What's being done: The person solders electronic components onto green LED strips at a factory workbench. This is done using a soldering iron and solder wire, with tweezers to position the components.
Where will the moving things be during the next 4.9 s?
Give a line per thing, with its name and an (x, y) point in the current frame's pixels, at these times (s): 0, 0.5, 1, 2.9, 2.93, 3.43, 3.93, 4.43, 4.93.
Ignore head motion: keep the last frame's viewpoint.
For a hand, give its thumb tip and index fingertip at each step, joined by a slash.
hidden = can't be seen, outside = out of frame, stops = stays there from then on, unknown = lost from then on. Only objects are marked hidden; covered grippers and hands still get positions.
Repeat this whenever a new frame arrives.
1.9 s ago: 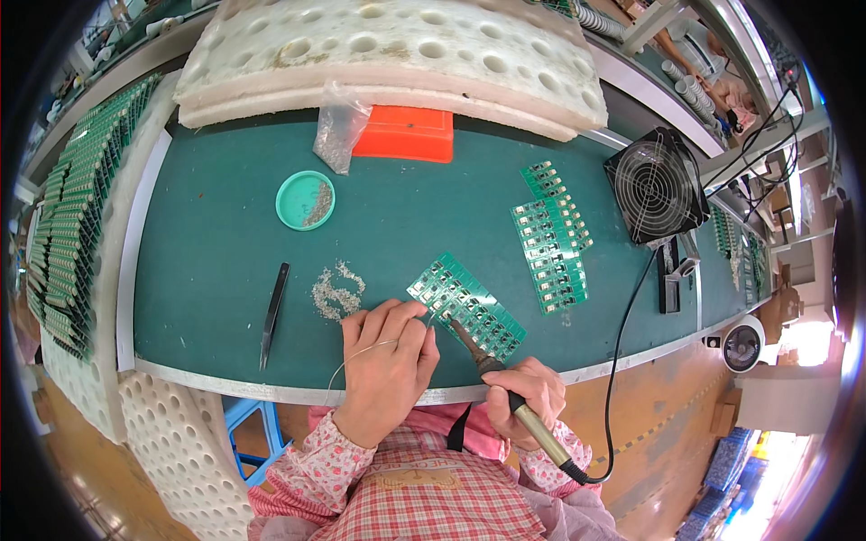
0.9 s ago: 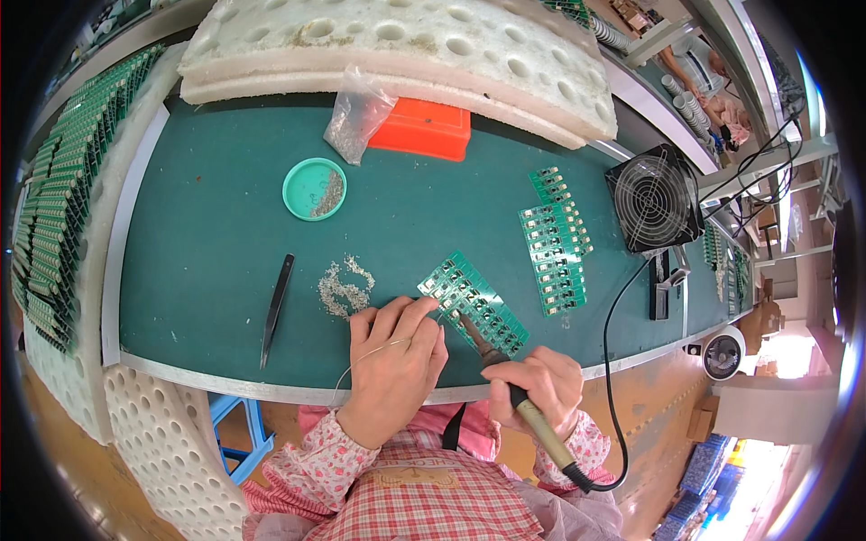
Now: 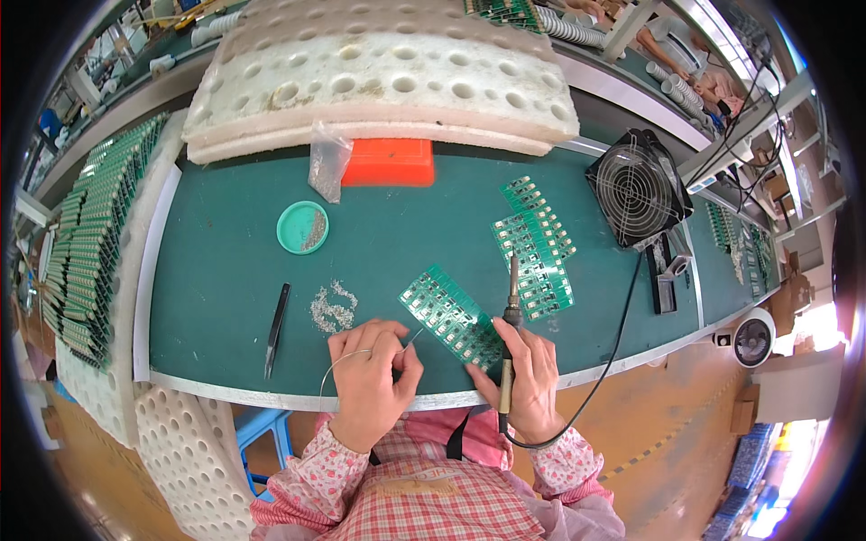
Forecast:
soldering iron: (509, 346) (503, 337) (530, 340) (524, 346) (523, 344) (521, 341) (521, 344) (510, 423) (494, 421)
thin solder wire: (350, 354) (375, 349) hidden (330, 358) (329, 356) (327, 353) (327, 355) (333, 354) (335, 354)
green LED circuit board panel: (453, 318) (448, 294) (430, 302) (415, 307) stops
left hand: (411, 351)/(402, 357) (444, 331)/(434, 308) (409, 329)/(414, 305) (409, 341)/(404, 313) (409, 341)/(404, 313) (406, 335)/(392, 305) (405, 330)/(393, 305) (407, 339)/(397, 311) (408, 342)/(397, 313)
right hand: (475, 366)/(501, 320) (452, 360)/(507, 309) (485, 357)/(532, 316) (498, 349)/(520, 319) (498, 349)/(520, 318) (496, 347)/(516, 315) (497, 350)/(514, 323) (483, 411)/(492, 406) (463, 411)/(473, 408)

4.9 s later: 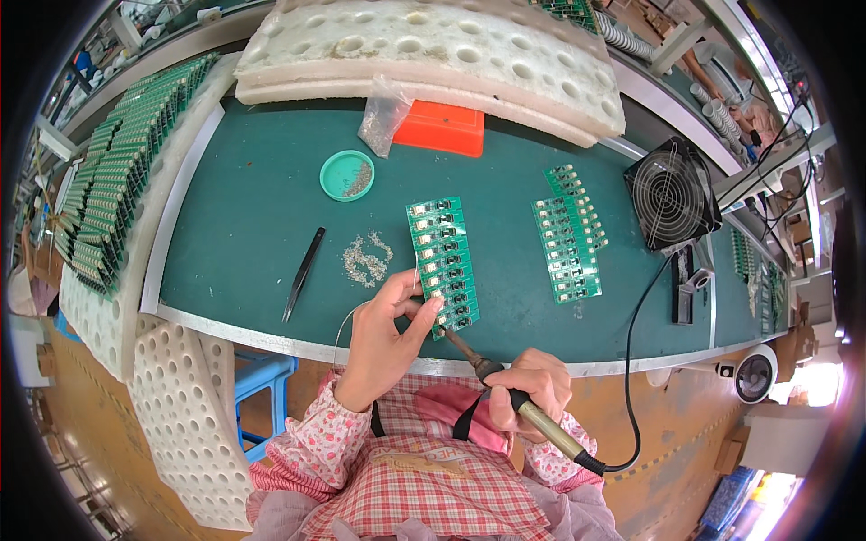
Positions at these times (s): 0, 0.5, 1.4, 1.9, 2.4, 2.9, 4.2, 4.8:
soldering iron: (514, 394) (494, 397) (515, 397) (502, 396) (522, 397) (508, 397) (523, 377) (509, 372)
thin solder wire: (359, 307) (358, 306) (359, 303) (359, 303) (359, 303) (359, 303) (357, 332) (371, 339)
left hand: (436, 305)/(429, 275) (436, 305)/(429, 275) (436, 301)/(427, 270) (436, 300)/(429, 271) (437, 300)/(429, 271) (437, 300)/(429, 269) (420, 342)/(408, 350) (428, 344)/(417, 352)
right hand: (484, 380)/(496, 376) (475, 383)/(479, 382) (486, 379)/(501, 376) (480, 378)/(485, 377) (493, 379)/(510, 376) (480, 375)/(491, 373) (502, 359)/(507, 358) (479, 354)/(489, 354)

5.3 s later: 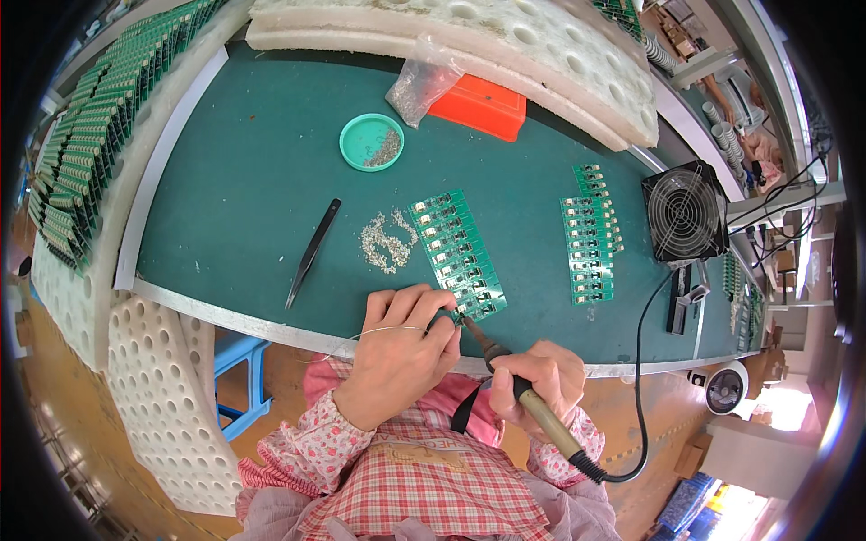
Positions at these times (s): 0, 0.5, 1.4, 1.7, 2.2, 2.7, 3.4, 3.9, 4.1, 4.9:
soldering iron: (518, 384) (553, 382) (502, 306) (515, 296) (530, 299) (596, 281) (547, 332) (499, 355) (504, 346) (496, 327)
thin solder wire: (387, 327) (382, 327) (368, 316) (376, 294) hidden hidden (272, 316) (382, 333) (379, 335) (240, 233)
green LED circuit board panel: (457, 254) (457, 254) (453, 256) (459, 246) (258, 170) (215, 191) stops
green LED circuit board panel: (589, 250) (589, 250) (589, 250) (589, 250) (589, 250) (575, 251) (503, 302) (477, 302) (484, 305) (475, 308)
left hand: (449, 336)/(442, 332) (446, 335)/(439, 331) (442, 333)/(424, 340) (462, 292)/(440, 294) (231, 202)/(209, 216) (183, 221)/(176, 226) (335, 307)/(333, 309) (449, 368)/(435, 363) (439, 373)/(420, 366) (290, 255)/(282, 223)
right hand: (493, 360)/(503, 362) (524, 355)/(538, 357) (453, 329)/(510, 271) (457, 318)/(523, 264) (477, 315)/(537, 269) (552, 289)/(615, 260) (494, 345)/(560, 300) (469, 370)/(479, 357) (466, 368)/(478, 351) (464, 349)/(481, 318)

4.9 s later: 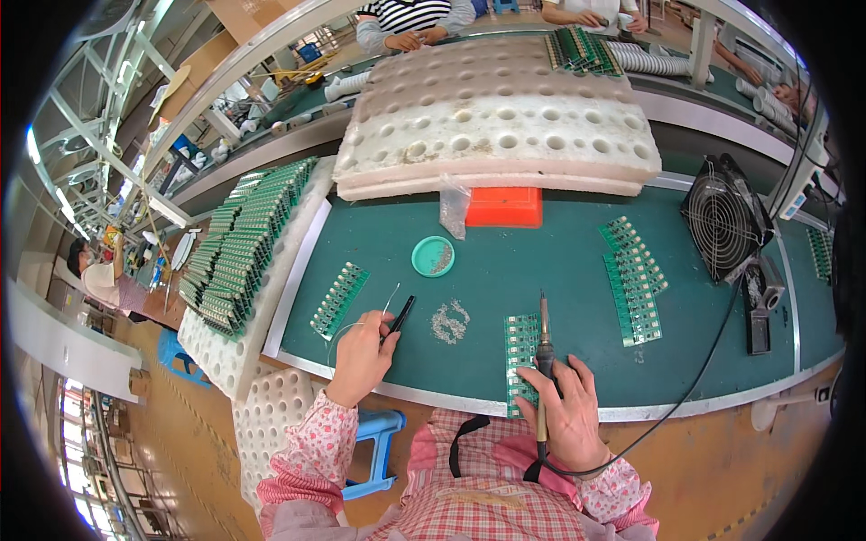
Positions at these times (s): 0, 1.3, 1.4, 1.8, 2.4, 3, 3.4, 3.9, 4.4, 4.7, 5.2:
soldering iron: (544, 379) (538, 375) (538, 376) (538, 378) (551, 391) (561, 382) (566, 382) (593, 381) (593, 379) (592, 371) (586, 357)
thin solder wire: (356, 323) (388, 352) (390, 353) (389, 354) (420, 351) (458, 345) stops
black tweezers: (398, 323) (409, 346) (410, 346) (407, 348) (449, 341) (490, 334) stops
left hand: (393, 338)/(385, 317) (430, 356)/(430, 344) (430, 356)/(432, 345) (430, 357)/(431, 345) (469, 350)/(470, 340) (505, 349)/(503, 338) stops
right hand: (521, 401)/(525, 370) (511, 398)/(514, 363) (511, 398)/(515, 364) (510, 400)/(514, 366) (521, 410)/(528, 376) (530, 402)/(541, 366) (534, 403)/(546, 366) (564, 387)/(573, 366) (574, 378)/(582, 363) (578, 370)/(581, 358) (578, 365)/(577, 350)

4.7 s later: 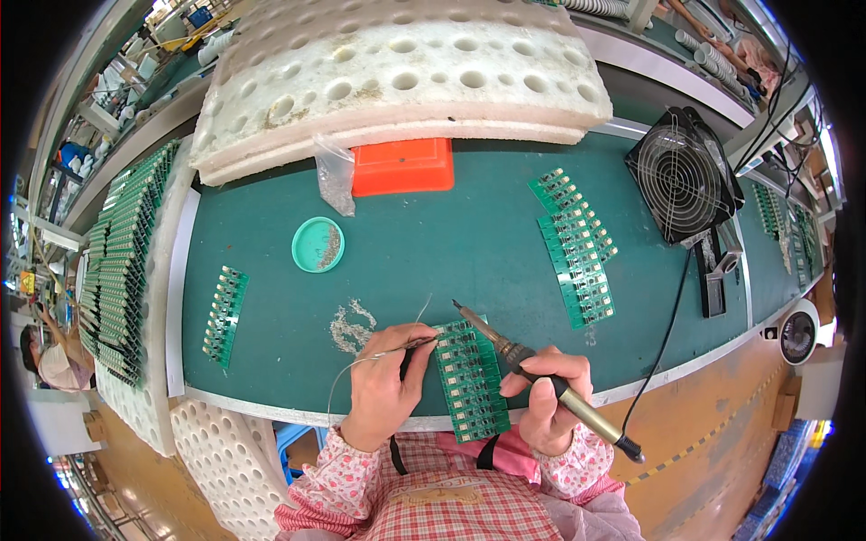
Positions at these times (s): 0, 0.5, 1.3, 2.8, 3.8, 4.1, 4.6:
soldering iron: (544, 377) (537, 368) (529, 387) (501, 375) (525, 369) stops
thin solder wire: (376, 356) (378, 356) (377, 356) (337, 367) (320, 378) (322, 371) (324, 371)
black tweezers: (409, 345) (410, 345) (414, 344) (368, 357) (353, 364) (353, 356) (357, 357)
left hand: (428, 348)/(426, 339) (426, 345)/(426, 333) (429, 347)/(428, 335) (392, 357)/(388, 344) (368, 364)/(365, 353) (371, 355)/(369, 347) (376, 355)/(373, 346)
right hand: (527, 378)/(527, 362) (528, 381)/(523, 357) (503, 379)/(510, 372) (477, 394)/(489, 353) (501, 377)/(513, 349) stops

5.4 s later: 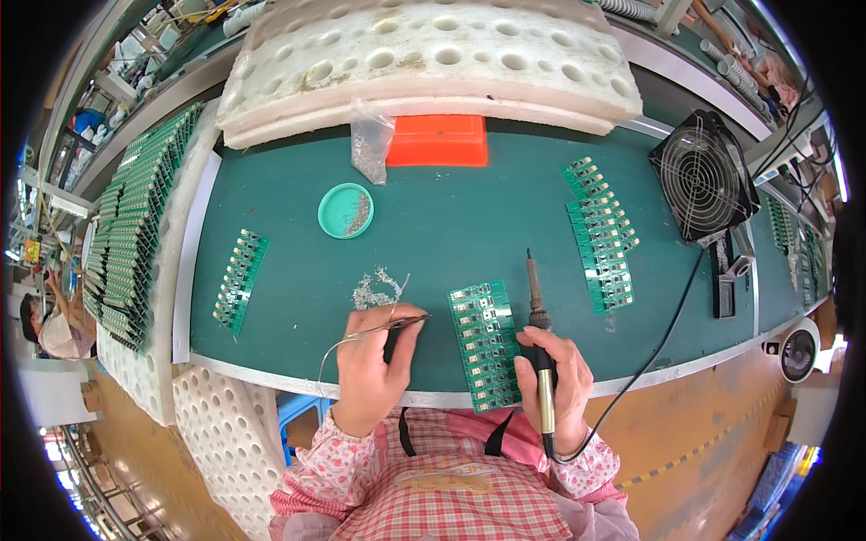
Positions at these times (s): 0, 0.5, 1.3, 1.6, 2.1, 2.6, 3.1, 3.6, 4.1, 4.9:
soldering iron: (543, 352) (541, 354) (542, 356) (567, 366) (565, 354) (563, 353) (573, 364) (548, 363) (549, 380) (535, 349)
thin solder wire: (359, 334) (394, 332) (396, 337) (398, 338) (400, 336) (399, 338) (399, 340) (401, 340) (400, 341) (333, 344)
black tweezers: (394, 325) (428, 322) (430, 325) (431, 325) (432, 325) (433, 324) (434, 325) (437, 326) (438, 328) (369, 324)
left hand: (414, 327)/(414, 315) (447, 325)/(447, 314) (446, 324)/(448, 312) (447, 327)/(449, 312) (447, 328)/(449, 312) (448, 327)/(450, 312) (448, 327)/(450, 313) (449, 326)/(452, 312) (451, 324)/(453, 314) (389, 327)/(388, 315)
right hand: (514, 358)/(532, 331) (514, 359)/(534, 333) (517, 359)/(534, 332) (544, 366)/(551, 347) (561, 364)/(549, 341) (559, 364)/(547, 341) (564, 357)/(554, 349) (524, 350)/(524, 347) (526, 369)/(528, 363) (503, 362)/(521, 327)

